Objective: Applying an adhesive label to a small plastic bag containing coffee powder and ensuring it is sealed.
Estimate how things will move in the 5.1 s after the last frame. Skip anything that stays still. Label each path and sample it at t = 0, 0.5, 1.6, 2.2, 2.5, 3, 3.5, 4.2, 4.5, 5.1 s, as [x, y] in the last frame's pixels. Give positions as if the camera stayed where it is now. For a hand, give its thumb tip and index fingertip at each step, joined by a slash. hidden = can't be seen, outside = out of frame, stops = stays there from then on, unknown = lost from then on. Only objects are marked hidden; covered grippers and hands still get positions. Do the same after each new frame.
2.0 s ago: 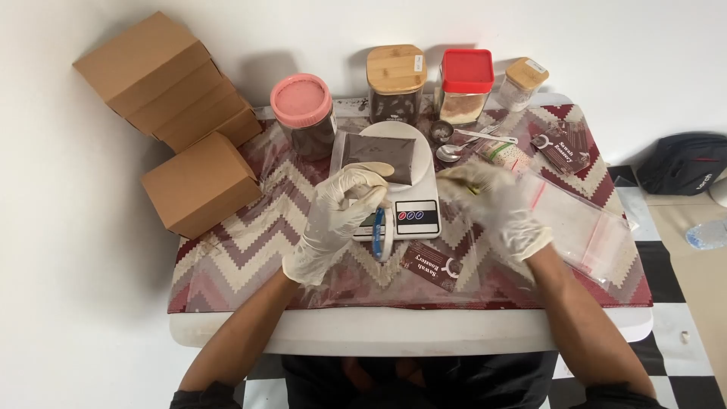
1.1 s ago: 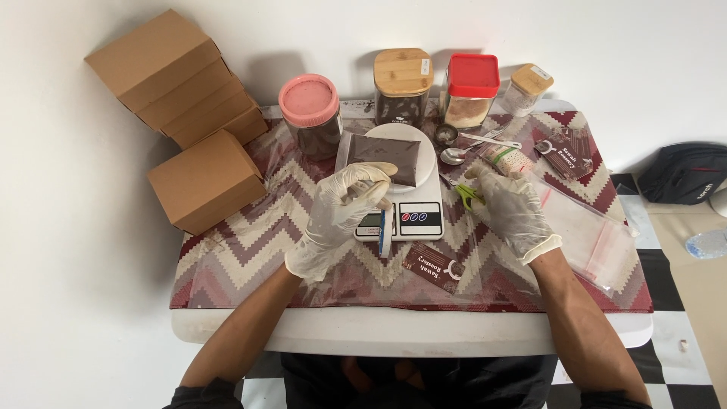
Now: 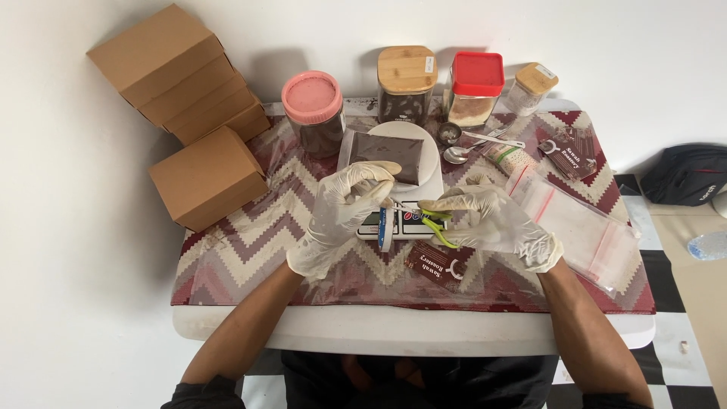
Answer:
green-handled scissors: [427, 218] [427, 214] [467, 179] stops
roll of tape with blue core: [386, 228] [390, 230] [407, 327] stops
maroon roastery label: [436, 265] [436, 265] [436, 265] [433, 261] [445, 254] [447, 261] [421, 226] [412, 238] [414, 240] [434, 228]
left hand: [403, 189]/[394, 179] [403, 189]/[399, 177] [404, 192]/[401, 186] [407, 190]/[403, 182] [405, 192]/[400, 182] [405, 192]/[400, 182] [412, 194]/[406, 189] [420, 206]/[414, 202] [425, 209]/[415, 199] [369, 165]/[369, 160]
right hand: [436, 236]/[425, 203] [436, 225]/[430, 206] [434, 255]/[444, 230] [433, 287]/[440, 249] [441, 285]/[447, 239] [451, 282]/[454, 222] [401, 224]/[393, 222] [408, 231]/[396, 209] [437, 229]/[419, 221] [427, 196]/[414, 204]

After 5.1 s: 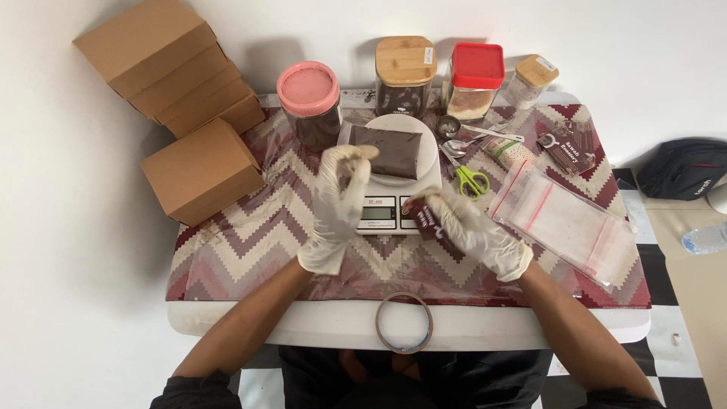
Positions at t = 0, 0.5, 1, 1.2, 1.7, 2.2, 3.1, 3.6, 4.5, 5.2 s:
roll of tape with blue core: [404, 323] [404, 323] [404, 331] [391, 310] [409, 199] [409, 198] [417, 178] [421, 182] [421, 182] [404, 201]
left hand: [366, 159]/[366, 154] [380, 168]/[376, 157] [375, 163]/[373, 152] [374, 162]/[371, 152] [375, 176]/[386, 162] [397, 209]/[395, 170] [415, 210]/[396, 152] [411, 213]/[407, 180] [415, 195]/[411, 195] [391, 182]/[394, 184]
right hand: [425, 191]/[412, 199] [419, 210]/[430, 180] [433, 334]/[411, 317] [415, 319]/[411, 314] [419, 228]/[425, 216] [436, 192]/[433, 188] [407, 211]/[414, 197] [408, 216]/[419, 204] [408, 203]/[410, 207] [397, 216]/[405, 218]

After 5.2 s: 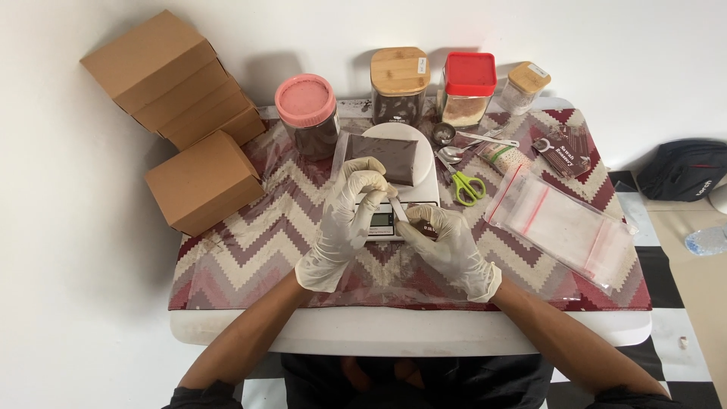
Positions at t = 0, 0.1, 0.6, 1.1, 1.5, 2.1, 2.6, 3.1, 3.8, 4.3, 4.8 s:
green-handled scissors: [461, 182] [461, 182] [461, 182] [457, 181] [461, 180] [463, 196] [424, 224] [421, 222] [457, 187] [463, 188] [463, 188]
roll of tape with blue core: [398, 208] [401, 204] [403, 205] [386, 236] [388, 234] [381, 229] [385, 234] [384, 234] [385, 226] [398, 209] [414, 195]
left hand: [384, 189]/[388, 191] [386, 190]/[391, 194] [391, 194]/[396, 198] [383, 190]/[384, 193] [381, 188]/[383, 192] [375, 185]/[379, 189] [383, 192]/[386, 196] [383, 192]/[387, 196] [373, 182]/[375, 184] [391, 194]/[393, 195] [398, 210]/[396, 212]
right hand: [392, 222]/[401, 224] [398, 224]/[403, 231] [400, 224]/[405, 227] [459, 197]/[462, 186] [474, 192]/[479, 179] [478, 204]/[470, 187] [454, 242]/[452, 219] [436, 226]/[430, 217] [463, 195]/[463, 188] [403, 222]/[384, 215] [405, 211]/[401, 207]

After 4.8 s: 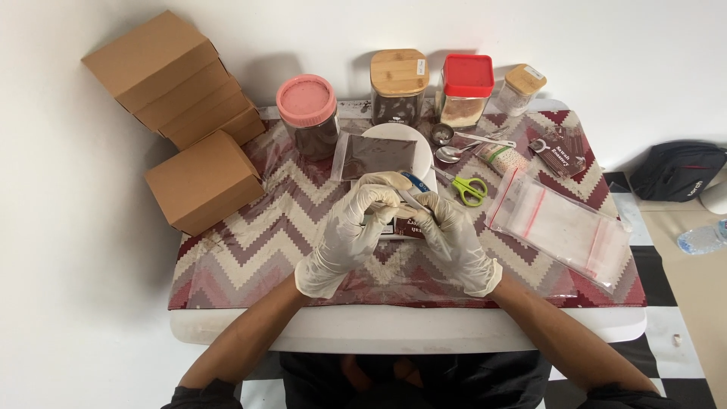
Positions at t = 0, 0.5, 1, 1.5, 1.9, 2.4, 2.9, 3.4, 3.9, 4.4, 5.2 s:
roll of tape with blue core: [415, 193] [402, 209] [374, 251] [374, 254] [374, 254] [374, 254] [374, 254] [374, 254] [374, 254] [382, 244] [401, 210]
maroon roastery label: [411, 227] [411, 227] [411, 227] [421, 218] [428, 210] [415, 220] [418, 220] [440, 212] [422, 208] [425, 211] [430, 217]
left hand: [400, 207]/[398, 209] [386, 195]/[388, 198] [353, 165]/[353, 168] [372, 176]/[370, 176] [393, 194]/[392, 192] [395, 197]/[396, 193] [394, 196]/[395, 193] [349, 159]/[342, 146] [382, 201]/[380, 180] [375, 224]/[375, 211] [392, 209]/[392, 181]
right hand: [406, 209]/[402, 205] [413, 225]/[415, 231] [365, 282]/[368, 270] [422, 227]/[424, 199] [407, 207]/[403, 201] [399, 224]/[388, 202] [399, 222]/[395, 221] [422, 215]/[425, 221] [411, 223]/[426, 177] [405, 236]/[391, 220] [409, 224]/[413, 218]

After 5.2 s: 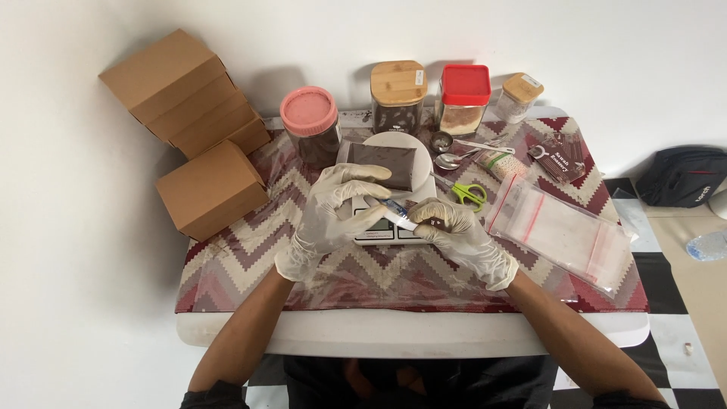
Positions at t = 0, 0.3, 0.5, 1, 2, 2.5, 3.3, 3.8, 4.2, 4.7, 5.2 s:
green-handled scissors: [462, 191] [462, 191] [462, 191] [462, 191] [468, 189] [418, 227] [423, 221] [460, 193] stops
roll of tape with blue core: [396, 214] [391, 210] [396, 205] [396, 209] [364, 242] [368, 232] [378, 231] [379, 223] [389, 227] [394, 206] [376, 250]
left hand: [388, 213]/[387, 186] [384, 208]/[384, 188] [382, 198]/[383, 193] [388, 203]/[393, 202] [370, 189]/[371, 192] [376, 193]/[377, 198] [373, 192]/[376, 196] [366, 184]/[369, 187] [377, 192]/[380, 195] [397, 204]/[397, 205] [336, 165]/[341, 169]
right hand: [406, 228]/[410, 223] [402, 229]/[407, 224] [396, 232]/[404, 226] [390, 230]/[398, 233] [474, 199]/[470, 183] [426, 248]/[417, 211] [444, 231]/[439, 216] [467, 203]/[467, 200] [382, 245]/[382, 222] [388, 217]/[386, 224] [379, 272]/[384, 272]

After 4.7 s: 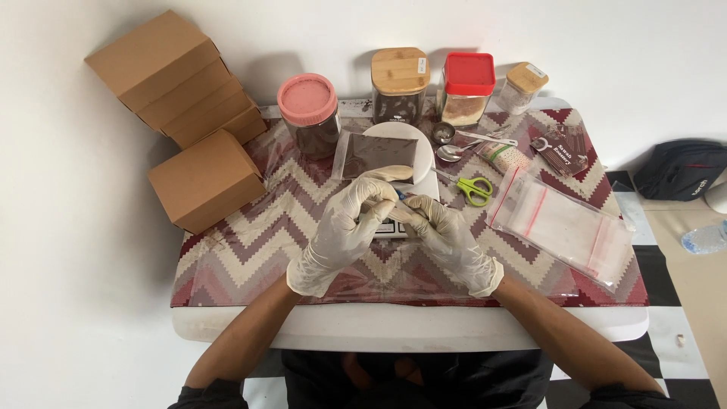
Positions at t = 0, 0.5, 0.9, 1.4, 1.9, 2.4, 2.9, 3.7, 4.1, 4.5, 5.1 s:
roll of tape with blue core: [400, 200] [379, 245] [373, 250] stops
maroon roastery label: [425, 212] [425, 212] [422, 213] [421, 205] [419, 199] [413, 216] [422, 225] [417, 229] [416, 235] [435, 215] [409, 211]
left hand: [402, 198]/[402, 199] [338, 156]/[344, 160] [361, 165]/[364, 167] [362, 167]/[367, 170] [380, 177]/[382, 175] [394, 194]/[399, 196] [399, 198]/[402, 199] [404, 201]/[405, 202] [370, 169]/[369, 164] [368, 170]/[364, 159] [365, 167]/[361, 154]
right hand: [391, 210]/[389, 218] [380, 266]/[386, 266] [409, 228]/[412, 204] [435, 219]/[439, 195] [433, 196]/[430, 190] [404, 204]/[399, 210] [412, 191]/[394, 202] [398, 223]/[388, 220] [391, 225]/[384, 231] [423, 194]/[434, 176] [393, 286]/[376, 261]

